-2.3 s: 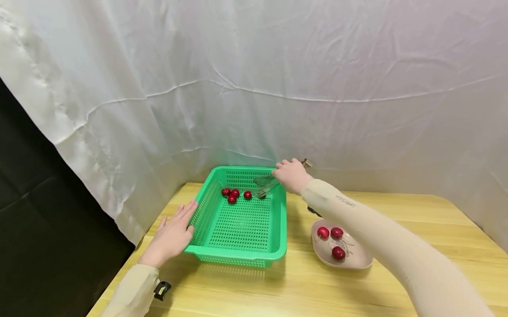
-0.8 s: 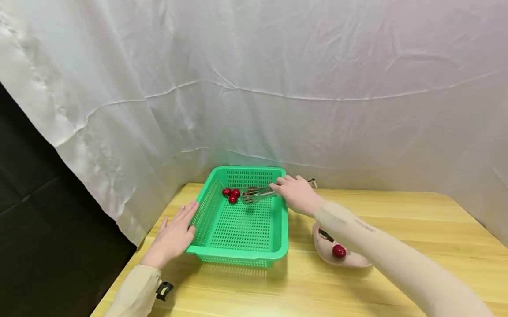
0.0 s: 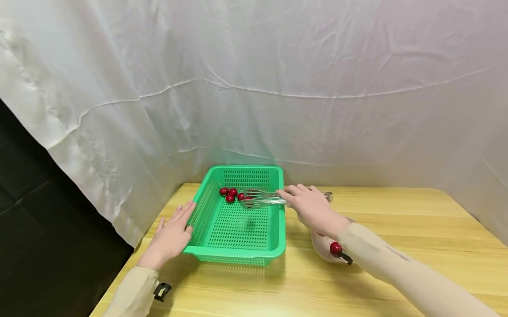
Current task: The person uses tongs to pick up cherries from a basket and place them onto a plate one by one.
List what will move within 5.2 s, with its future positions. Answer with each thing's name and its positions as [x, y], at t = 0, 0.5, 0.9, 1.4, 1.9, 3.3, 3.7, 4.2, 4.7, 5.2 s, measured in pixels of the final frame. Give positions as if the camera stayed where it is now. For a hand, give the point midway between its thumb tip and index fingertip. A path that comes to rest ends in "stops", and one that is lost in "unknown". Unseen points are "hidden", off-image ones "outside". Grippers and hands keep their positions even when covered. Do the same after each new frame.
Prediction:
metal tongs: [284, 198] [304, 200] [326, 202] [340, 208] [319, 210] [275, 219] [274, 220] [262, 212] [247, 225] [240, 228]
red cherry: [249, 196] [263, 197] [283, 196] [261, 247] [261, 247] [252, 246] [234, 245] [214, 243] stops
right hand: [284, 198] [304, 200] [325, 202] [341, 209] [321, 211] [277, 224] [274, 225] [260, 219] [247, 230] [239, 233]

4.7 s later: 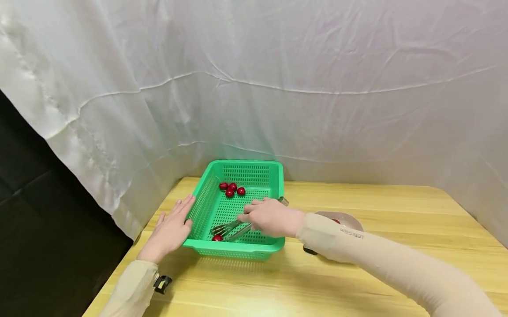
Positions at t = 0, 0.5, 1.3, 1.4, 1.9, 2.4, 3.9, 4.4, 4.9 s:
metal tongs: [248, 220] [240, 223] [264, 212] [269, 210] [300, 202] [347, 205] [340, 198] [308, 184] [284, 177]
red cherry: [217, 239] [214, 238] [229, 216] [234, 215] [261, 201] [304, 197] [323, 236] stops
right hand: [247, 225] [239, 228] [264, 213] [270, 210] [302, 204] [348, 207] [336, 197] [305, 185] [280, 177]

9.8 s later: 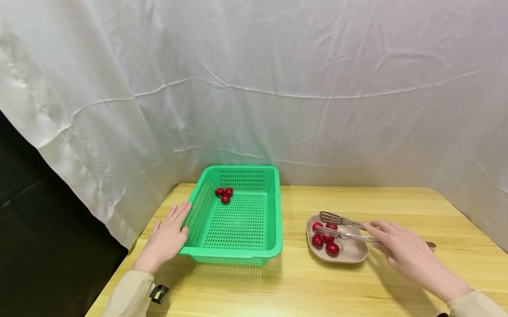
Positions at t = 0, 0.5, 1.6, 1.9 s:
metal tongs: [373, 234] [340, 203] [280, 181] [267, 181]
right hand: [366, 233] [335, 203] [276, 182] [264, 182]

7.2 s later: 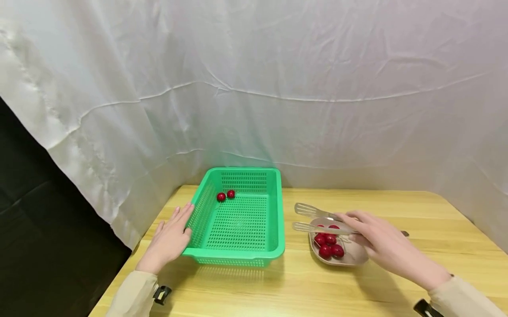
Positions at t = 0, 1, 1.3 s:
metal tongs: [348, 225] [286, 178] [273, 180]
right hand: [344, 225] [283, 180] [272, 181]

